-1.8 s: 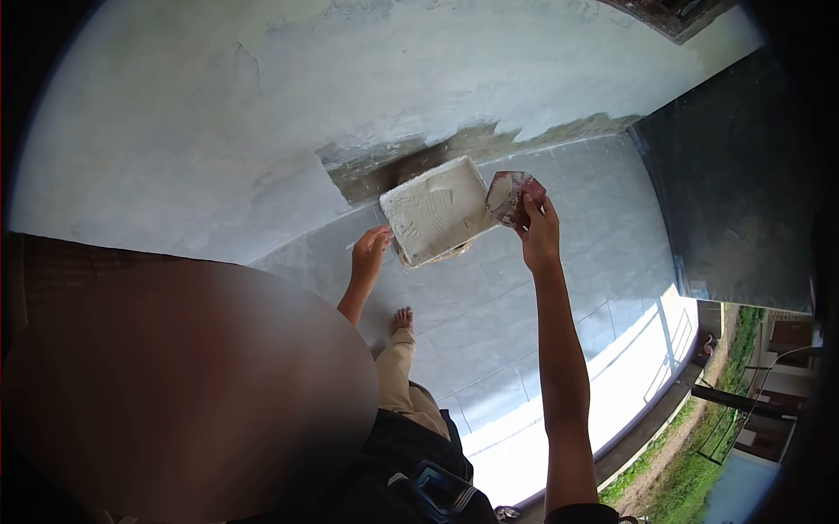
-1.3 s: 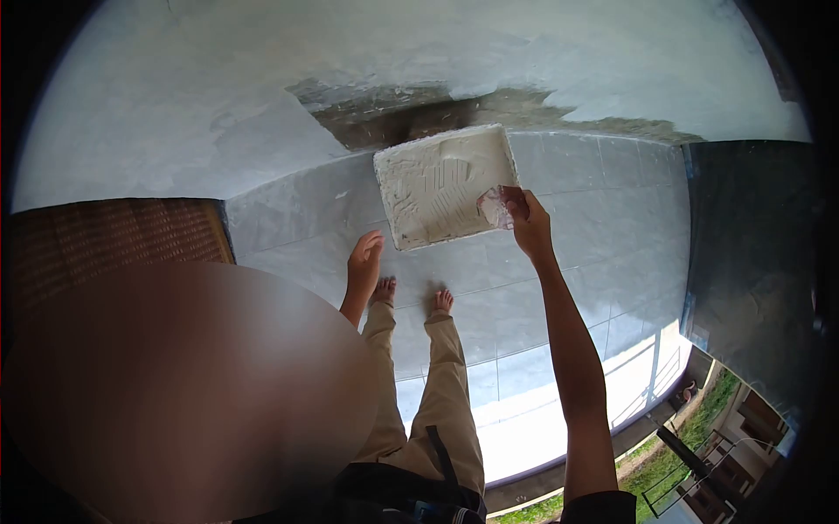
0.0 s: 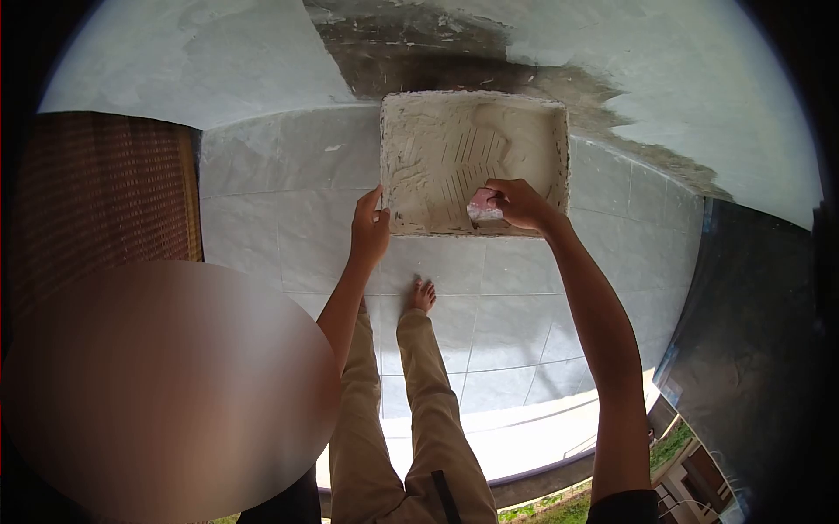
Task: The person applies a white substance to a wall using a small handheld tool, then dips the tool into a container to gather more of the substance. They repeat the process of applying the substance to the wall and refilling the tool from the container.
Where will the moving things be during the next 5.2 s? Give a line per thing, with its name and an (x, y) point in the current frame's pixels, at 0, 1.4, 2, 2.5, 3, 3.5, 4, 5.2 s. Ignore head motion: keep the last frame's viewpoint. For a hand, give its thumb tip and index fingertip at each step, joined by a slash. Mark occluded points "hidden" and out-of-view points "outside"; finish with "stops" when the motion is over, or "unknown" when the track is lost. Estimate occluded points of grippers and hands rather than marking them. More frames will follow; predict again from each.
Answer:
red plastic putty scraper: (486, 204) (496, 207) (492, 204) (502, 208) (529, 186) hidden hidden hidden
right hand: (494, 202)/(487, 193) (498, 203)/(489, 195) (497, 203)/(491, 195) (502, 203)/(493, 192) (539, 173)/(526, 171) unknown

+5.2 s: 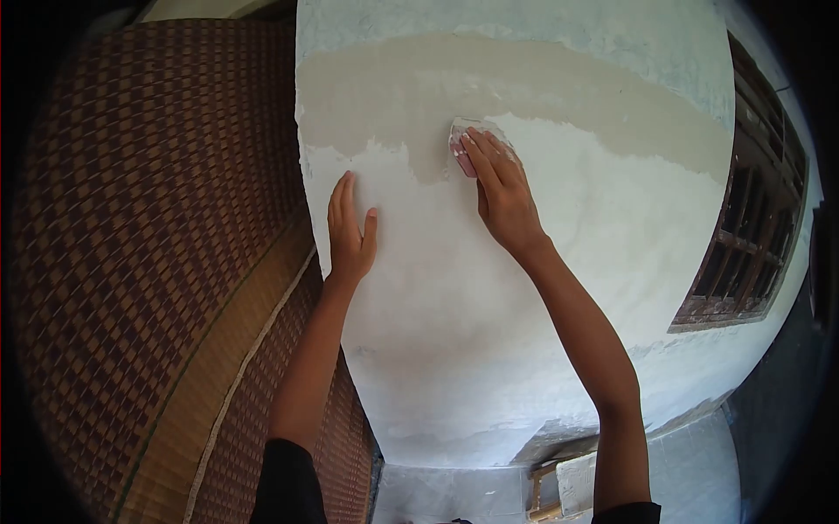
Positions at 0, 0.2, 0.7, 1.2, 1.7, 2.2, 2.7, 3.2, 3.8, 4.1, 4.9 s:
red plastic putty scraper: (477, 148) (469, 145) (466, 148) (468, 157) (465, 188) (499, 131) (482, 130) (535, 136) (537, 131) (513, 126) (483, 137)
right hand: (484, 169)/(465, 139) (470, 169)/(455, 140) (466, 172)/(450, 145) (471, 180)/(455, 155) (481, 206)/(460, 183) (505, 126)/(510, 125) (490, 124)/(502, 127) (543, 129)/(552, 134) (542, 124)/(553, 125) (519, 118)/(532, 116) (489, 133)/(503, 132)

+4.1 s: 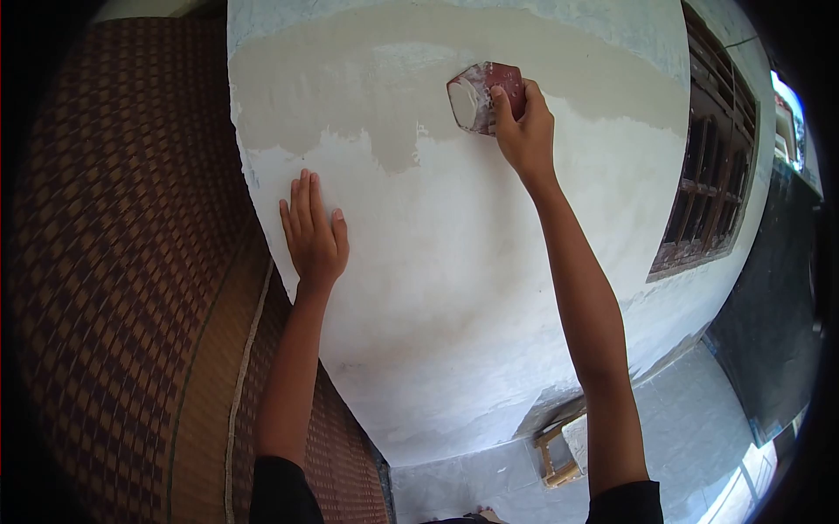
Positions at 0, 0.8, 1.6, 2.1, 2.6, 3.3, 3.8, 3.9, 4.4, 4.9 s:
red plastic putty scraper: (485, 98) (454, 113) (450, 121) (492, 116) (486, 103) (506, 104) (518, 109) (511, 105) (492, 100) (465, 100)
right hand: (493, 89)/(503, 86) (462, 108)/(474, 105) (458, 114)/(469, 110) (497, 109)/(506, 110) (493, 97)/(499, 97) (514, 97)/(522, 99) (522, 102)/(529, 105) (517, 98)/(521, 102) (500, 95)/(503, 98) (473, 96)/(484, 94)

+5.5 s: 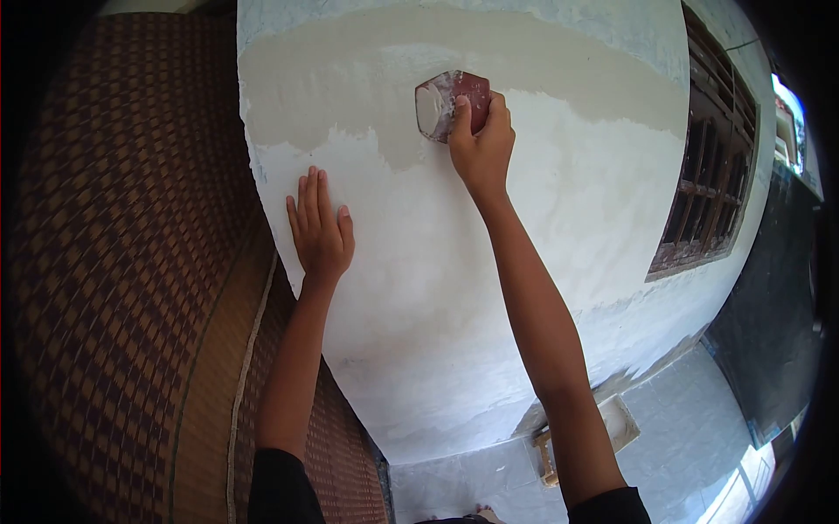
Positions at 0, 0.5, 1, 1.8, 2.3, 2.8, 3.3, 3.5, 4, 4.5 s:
red plastic putty scraper: (452, 106) (497, 108) (527, 119) (549, 126) (548, 120) (505, 106) (486, 98) (483, 98) (484, 99) (502, 106)
right hand: (455, 102)/(469, 97) (504, 104)/(512, 106) (537, 112)/(540, 116) (559, 119)/(563, 124) (558, 115)/(558, 119) (517, 100)/(520, 102) (499, 92)/(506, 91) (491, 93)/(501, 91) (493, 93)/(503, 92) (508, 100)/(517, 100)

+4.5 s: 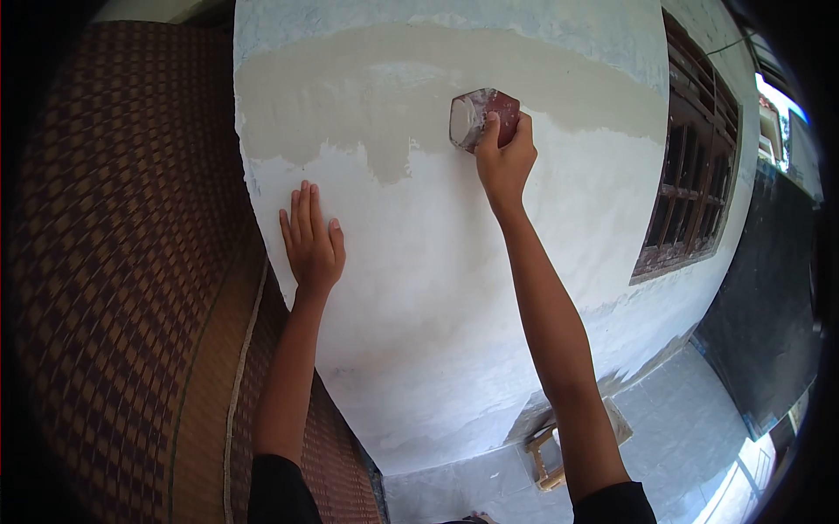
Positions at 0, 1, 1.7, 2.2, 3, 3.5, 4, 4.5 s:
red plastic putty scraper: (484, 121) (469, 115) (495, 103) (459, 105) (583, 275) (669, 370) (663, 398) (630, 419)
right hand: (490, 114)/(499, 114) (476, 110)/(485, 110) (505, 97)/(511, 97) (473, 99)/(483, 97) (594, 274)/(588, 271) (676, 373)/(672, 367) (669, 395)/(665, 395) (636, 415)/(634, 414)

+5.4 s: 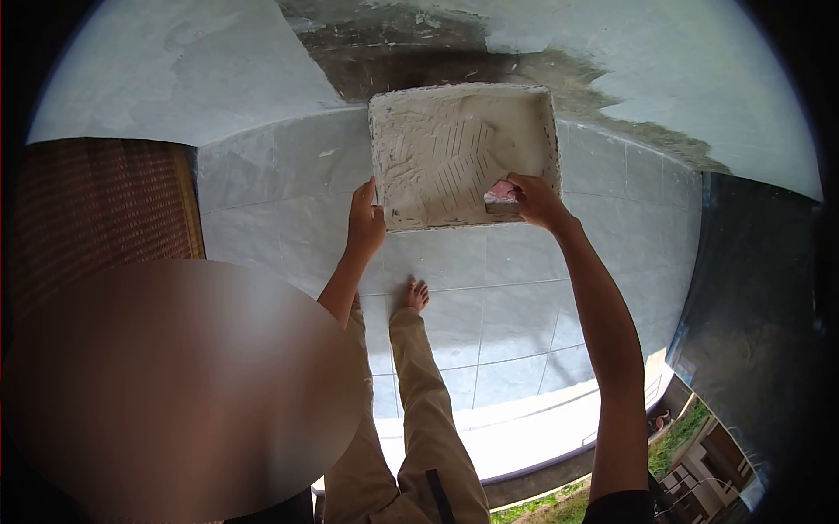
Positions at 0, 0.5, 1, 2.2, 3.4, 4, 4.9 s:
red plastic putty scraper: (503, 195) (500, 190) (494, 191) (494, 191) (499, 192) (499, 187) (594, 146)
left hand: (376, 207)/(373, 175) (378, 208)/(372, 174) (380, 208)/(372, 174) (382, 208)/(372, 175) (383, 212)/(372, 177) (384, 212)/(373, 178) (261, 96)/(266, 40)
right hand: (514, 191)/(508, 185) (513, 192)/(504, 184) (503, 188)/(497, 183) (503, 192)/(497, 186) (509, 188)/(504, 182) (494, 177)/(495, 169) (607, 152)/(591, 132)

